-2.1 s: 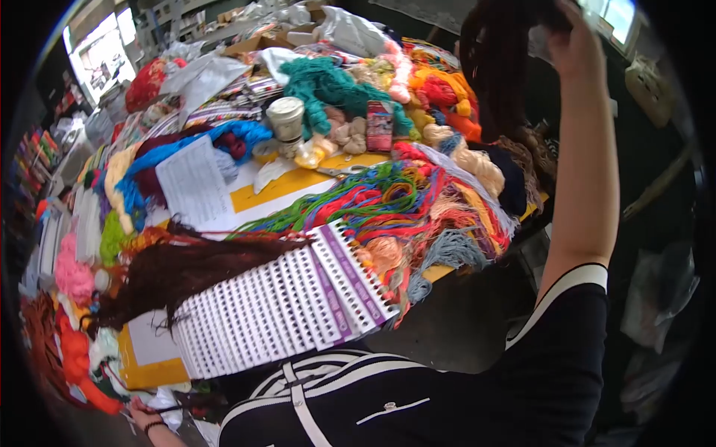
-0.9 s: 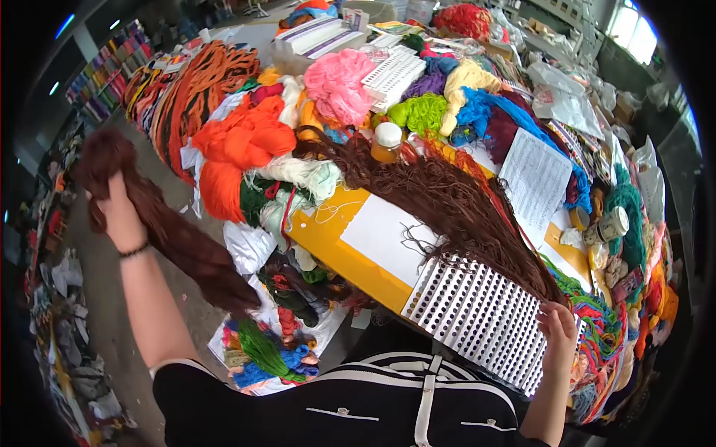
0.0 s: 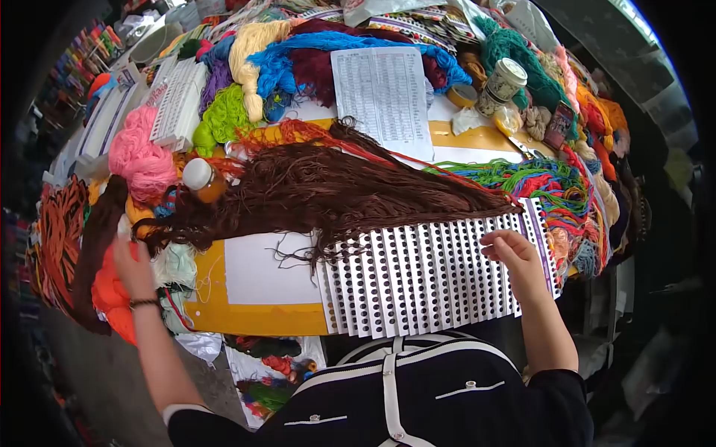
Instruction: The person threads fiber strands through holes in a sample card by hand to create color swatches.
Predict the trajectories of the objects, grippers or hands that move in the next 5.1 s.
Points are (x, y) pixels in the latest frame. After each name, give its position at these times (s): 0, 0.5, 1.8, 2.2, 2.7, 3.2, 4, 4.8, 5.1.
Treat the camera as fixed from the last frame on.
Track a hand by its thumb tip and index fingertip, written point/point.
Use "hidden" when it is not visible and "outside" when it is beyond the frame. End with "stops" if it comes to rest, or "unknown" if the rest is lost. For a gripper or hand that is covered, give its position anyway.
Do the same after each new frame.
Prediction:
printed paper sheet: (383, 101) (383, 101) (383, 101) (385, 97) (387, 97) (398, 102) stops
perforated sample cards with brown strands: (414, 246) (409, 243) (423, 241) (407, 240) (407, 245) (423, 244) (453, 235) stops
left hand: (139, 243)/(127, 231) (248, 213)/(241, 207) (370, 180)/(364, 168) (371, 159)/(360, 140) (354, 172)/(346, 157) (313, 287)/(311, 268) (354, 265)/(355, 236) unknown
right hand: (498, 241)/(487, 240) (437, 305)/(427, 284) (504, 189)/(508, 169) (424, 142)/(423, 126) (423, 143)/(426, 128) (530, 208)/(529, 194) (576, 320)/(587, 309) unknown

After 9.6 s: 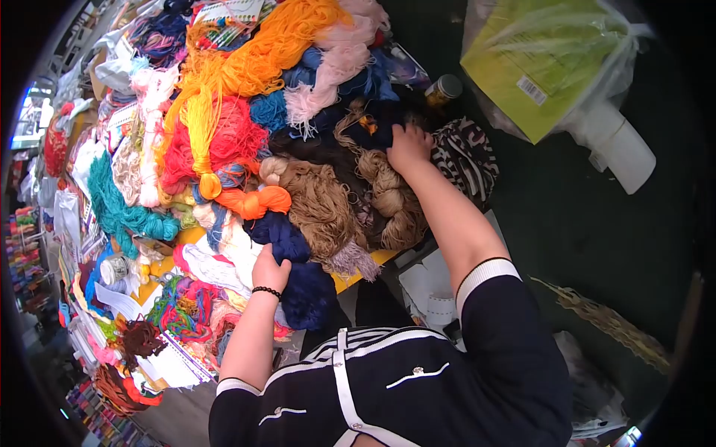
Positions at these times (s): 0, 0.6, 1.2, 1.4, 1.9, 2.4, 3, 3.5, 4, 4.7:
small navy yarn skein: (388, 121) (443, 150) (441, 154) (515, 102) (194, 286) (192, 427) outside (165, 433) (132, 406) (127, 387)
large navy yarn bundle: (294, 268) (344, 98) (360, 129) (360, 118) stops
left hand: (282, 260)/(270, 245) (329, 146)/(321, 126) (347, 169)/(342, 167) (356, 154)/(354, 146) (248, 339)/(201, 280) (205, 441)/(191, 432) outside (174, 439)/(178, 435) (137, 414)/(139, 412) (125, 382)/(128, 370)
right hand: (394, 141)/(398, 127) (439, 172)/(451, 160) (435, 179)/(446, 167) (514, 123)/(556, 119) (249, 341)/(222, 289) (213, 430)/(204, 424) outside (170, 432)/(175, 433) (127, 396)/(131, 397) (137, 404)/(137, 401)

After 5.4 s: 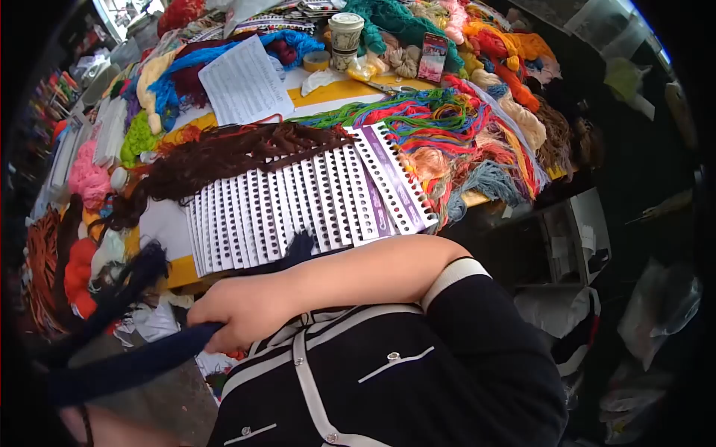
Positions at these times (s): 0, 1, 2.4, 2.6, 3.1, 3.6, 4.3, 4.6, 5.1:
small navy yarn skein: (112, 369) (218, 355) hidden (119, 325) (110, 333) (111, 342) (188, 325) (168, 329) (130, 345)
perforated sample cards with brown strands: (291, 190) (291, 190) (291, 190) (247, 195) (245, 206) (242, 198) stops
right hand: (215, 350)/(215, 340) (228, 395)/(248, 392) (205, 186)/(199, 182) (192, 181)/(186, 171) (191, 194)/(193, 181) (152, 244)/(149, 235) (166, 322)/(181, 337) (180, 351)/(191, 361) (186, 324)/(183, 312)

